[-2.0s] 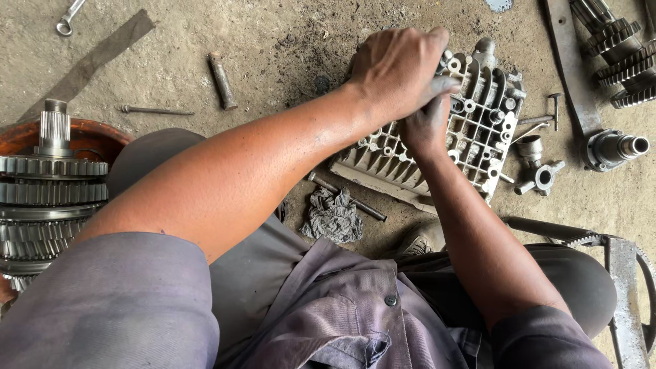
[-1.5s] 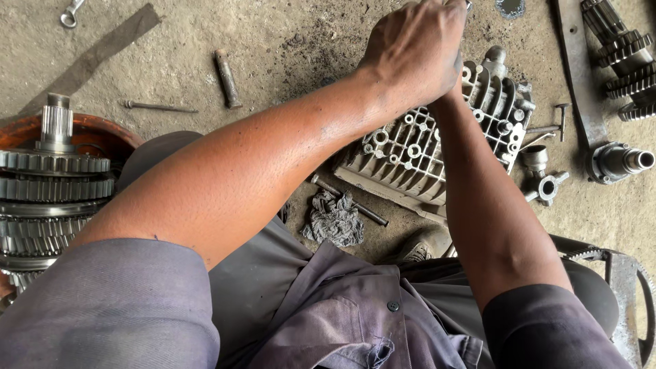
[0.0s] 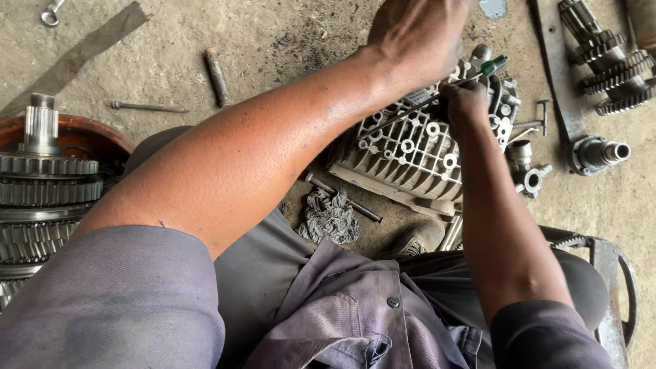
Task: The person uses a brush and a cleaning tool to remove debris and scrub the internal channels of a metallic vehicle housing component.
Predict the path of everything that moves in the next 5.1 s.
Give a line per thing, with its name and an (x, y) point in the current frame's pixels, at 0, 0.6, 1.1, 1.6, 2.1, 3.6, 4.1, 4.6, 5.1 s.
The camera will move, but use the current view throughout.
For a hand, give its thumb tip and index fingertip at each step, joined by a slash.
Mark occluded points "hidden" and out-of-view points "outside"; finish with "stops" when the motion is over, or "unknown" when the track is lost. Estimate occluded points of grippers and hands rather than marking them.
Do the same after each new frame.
green-handled long screwdriver: (441, 96) (444, 124) (448, 156) (376, 220) (381, 221) (393, 214) (390, 205) (384, 206) (383, 206)
left hand: (445, 16)/(458, 4) (482, 82)/(484, 79) (461, 122)/(447, 123) (382, 223)/(378, 217) (354, 212)/(369, 194) (359, 215)/(385, 198) (374, 207)/(376, 202) (384, 209)/(389, 207) (378, 215)/(388, 207)
right hand: (444, 85)/(445, 85) (425, 115)/(424, 119) (435, 165)/(435, 156) (395, 264)/(393, 246) (394, 266)/(391, 250) (404, 241)/(408, 233) (403, 225)/(403, 209) (403, 230)/(403, 217) (396, 226)/(400, 217)

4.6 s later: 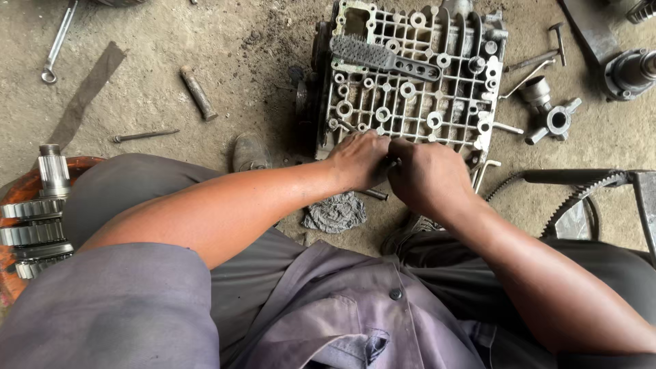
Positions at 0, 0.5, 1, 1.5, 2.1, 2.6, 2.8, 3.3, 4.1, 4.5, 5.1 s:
green-handled long screwdriver: (379, 154) (379, 155) (390, 138) (366, 162) (367, 157) (376, 151) (381, 146) (373, 151) (363, 153) (361, 151) (350, 159)
left hand: (385, 160)/(390, 158) (381, 168)/(390, 158) (378, 131)/(376, 135) (356, 158)/(366, 155) (345, 139)/(351, 133) (348, 144)/(353, 128) (356, 139)/(355, 131) (351, 138)/(353, 128) (337, 142)/(343, 135) (350, 131)/(351, 137) (340, 148)/(348, 127)
right hand: (395, 167)/(394, 155) (391, 166)/(394, 158) (391, 170)/(395, 148) (368, 187)/(372, 166) (380, 171)/(377, 162) (387, 171)/(384, 151) (395, 158)/(389, 143) (385, 165)/(380, 161) (374, 170)/(371, 162) (364, 166)/(365, 140) (350, 196)/(348, 183)

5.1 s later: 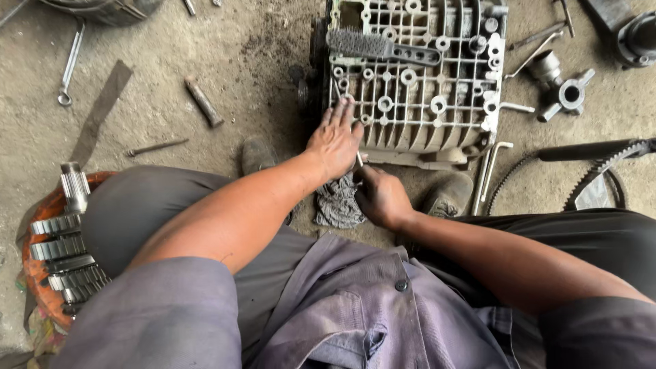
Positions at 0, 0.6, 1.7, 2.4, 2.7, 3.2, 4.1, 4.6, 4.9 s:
green-handled long screwdriver: (357, 154) (336, 163) (336, 164) (343, 163) (348, 143) (348, 161) (343, 159) (347, 132) (340, 158)
left hand: (347, 144)/(354, 121) (343, 150)/(343, 128) (340, 143)/(337, 138) (352, 153)/(350, 122) (357, 126)/(340, 127) (360, 157)/(357, 117) (358, 142)/(341, 117) (345, 132)/(350, 114) (353, 143)/(349, 105)
right hand: (359, 192)/(357, 179) (325, 216)/(331, 202) (323, 219)/(328, 202) (342, 223)/(342, 206) (336, 185)/(343, 175) (353, 216)/(350, 205) (334, 203)/(340, 198) (337, 156)/(333, 151) (335, 219)/(340, 196)

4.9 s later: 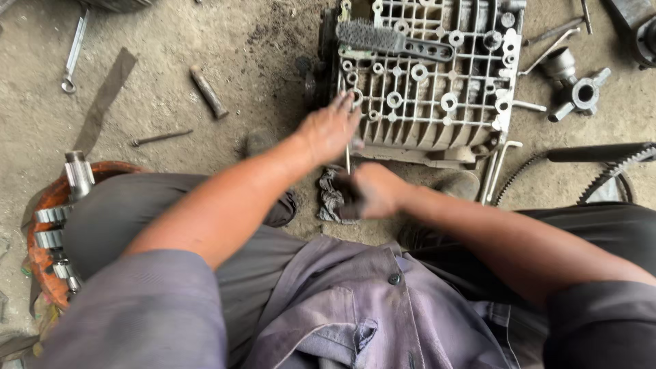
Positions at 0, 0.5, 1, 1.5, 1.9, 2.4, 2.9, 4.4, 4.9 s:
green-handled long screwdriver: (347, 154) (353, 144) (352, 143) (358, 139) (384, 136) (380, 134) (378, 135) (386, 122) (405, 107)
left hand: (361, 139)/(357, 101) (358, 129)/(350, 119) (346, 128)/(344, 138) (365, 139)/(359, 108) (372, 138)/(369, 107) (375, 129)/(368, 121) (374, 121)/(367, 121) (378, 142)/(369, 109) (371, 136)/(378, 99)
right hand: (342, 215)/(347, 192) (338, 188)/(334, 169) (344, 177)/(343, 179) (352, 173)/(364, 169) (392, 149)/(388, 149) (386, 152)/(384, 158) (381, 153)/(379, 155) (396, 134)/(391, 144) (432, 111)/(420, 119)

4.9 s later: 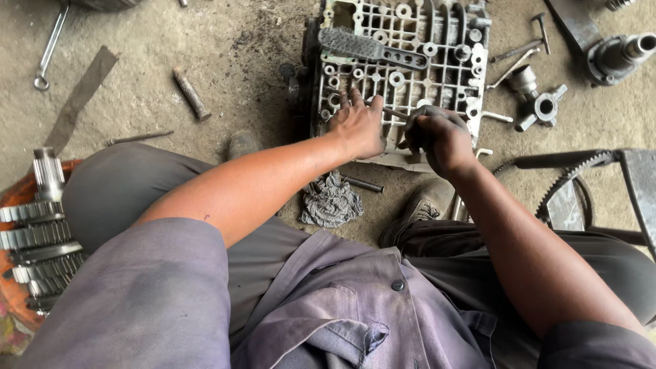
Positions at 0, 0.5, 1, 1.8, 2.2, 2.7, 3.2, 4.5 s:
green-handled long screwdriver: (397, 115) (384, 142) (382, 144) (364, 143) (369, 103) (364, 38) (362, 22) (399, 47)
left hand: (362, 142)/(370, 107) (356, 153)/(364, 141) (354, 142)/(360, 134) (358, 131)/(353, 138) (374, 115)/(372, 104) (387, 26)/(374, 28) (383, 2)/outside (403, 45)/(390, 33)
right hand: (422, 119)/(411, 127) (398, 168)/(390, 141) (402, 159)/(382, 138) (373, 159)/(381, 166) (366, 82)/(375, 99) (370, 46)/(351, 56) (349, 70)/(350, 69) (342, 67)/(341, 63)

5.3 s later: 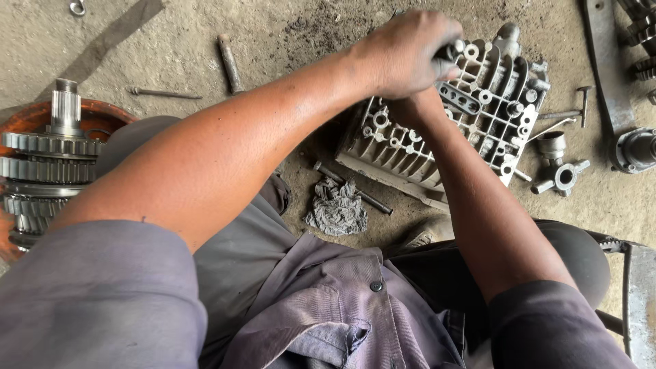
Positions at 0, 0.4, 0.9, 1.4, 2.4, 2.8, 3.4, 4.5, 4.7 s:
green-handled long screwdriver: (433, 72) (452, 115) (438, 80) (441, 77) (434, 72) (430, 57) (426, 54) (430, 58) (432, 65)
left hand: (453, 77)/(438, 63) (455, 113)/(442, 108) (471, 91)/(464, 70) (479, 76)/(472, 53) (460, 68)/(443, 56) (468, 44)/(457, 25) (463, 33)/outside (472, 34)/(472, 6) (472, 50)/(471, 11)
right hand: (389, 77)/(388, 80) (398, 90)/(393, 92) (401, 90)/(395, 93) (391, 89)/(386, 93) (382, 85)/(381, 84) (377, 84)/(375, 82) (373, 84)/(372, 80) (385, 81)/(382, 82) (383, 95)/(379, 92)

